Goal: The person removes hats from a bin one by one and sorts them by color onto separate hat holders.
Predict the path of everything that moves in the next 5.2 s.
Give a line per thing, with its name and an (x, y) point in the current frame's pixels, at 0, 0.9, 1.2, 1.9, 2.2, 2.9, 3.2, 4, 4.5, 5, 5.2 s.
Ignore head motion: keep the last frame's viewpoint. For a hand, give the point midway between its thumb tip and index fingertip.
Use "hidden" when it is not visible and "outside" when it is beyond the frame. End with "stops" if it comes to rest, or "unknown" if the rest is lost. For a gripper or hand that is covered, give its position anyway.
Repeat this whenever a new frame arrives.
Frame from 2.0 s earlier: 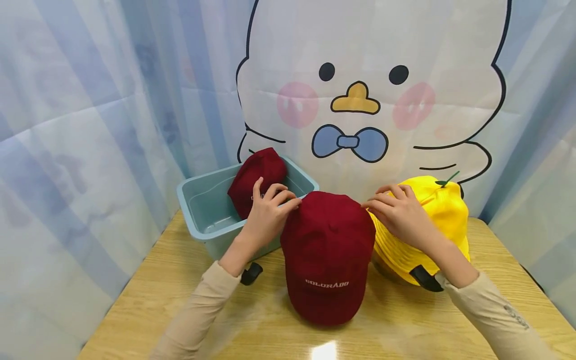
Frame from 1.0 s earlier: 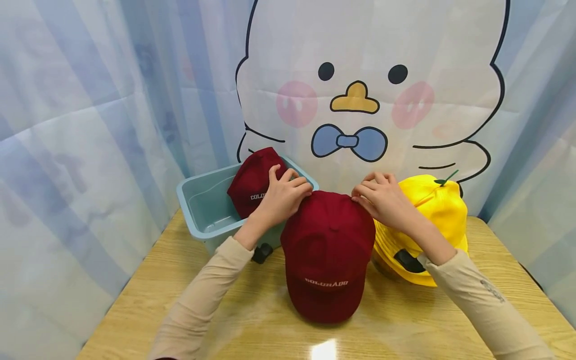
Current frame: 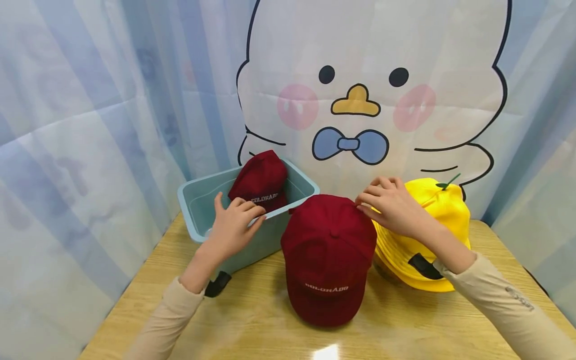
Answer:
maroon Colorado baseball cap: (258, 183) (258, 183) (258, 183) (258, 183) (258, 183) (258, 183) (256, 189) (256, 190) (256, 195) (255, 199) (253, 199)
left hand: (267, 215) (224, 236) stops
right hand: (359, 207) (324, 167) (301, 154) (253, 158) (254, 161) (261, 162) (262, 165) (263, 166) (262, 170) (265, 175) (265, 179)

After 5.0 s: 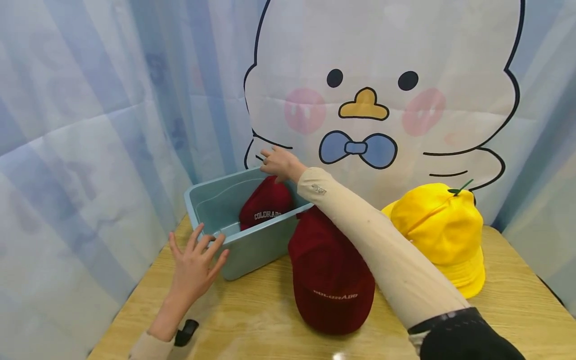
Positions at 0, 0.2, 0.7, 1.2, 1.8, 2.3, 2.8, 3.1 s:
maroon Colorado baseball cap: (266, 204) (266, 204) (266, 209) (267, 212) (268, 208) (271, 195) (266, 186) (266, 177)
right hand: (272, 179) (271, 182) (272, 194) (276, 198) (273, 192) (277, 175) (271, 168) (276, 157)

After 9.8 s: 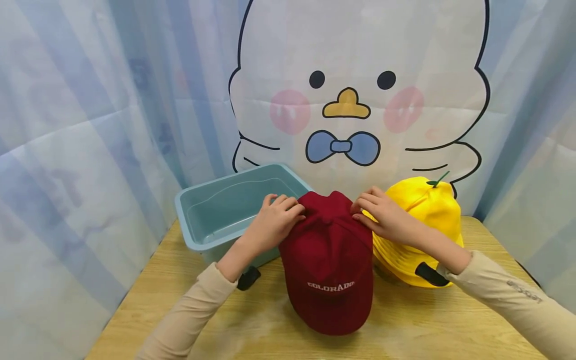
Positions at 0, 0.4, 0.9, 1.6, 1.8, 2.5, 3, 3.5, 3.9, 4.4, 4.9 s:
left hand: (305, 215) (302, 218) (300, 216) (295, 199) (295, 201) (290, 225) (296, 241) (297, 241) (294, 247) (291, 235) (303, 207)
right hand: (355, 216) (357, 217) (356, 217) (362, 207) (362, 212) (368, 227) (368, 239) (368, 244) (367, 252) (372, 242) (360, 212)

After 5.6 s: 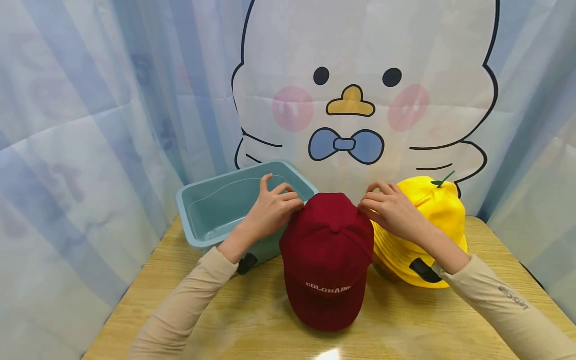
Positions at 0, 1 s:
left hand: (301, 206) (310, 197)
right hand: (359, 212) (356, 198)

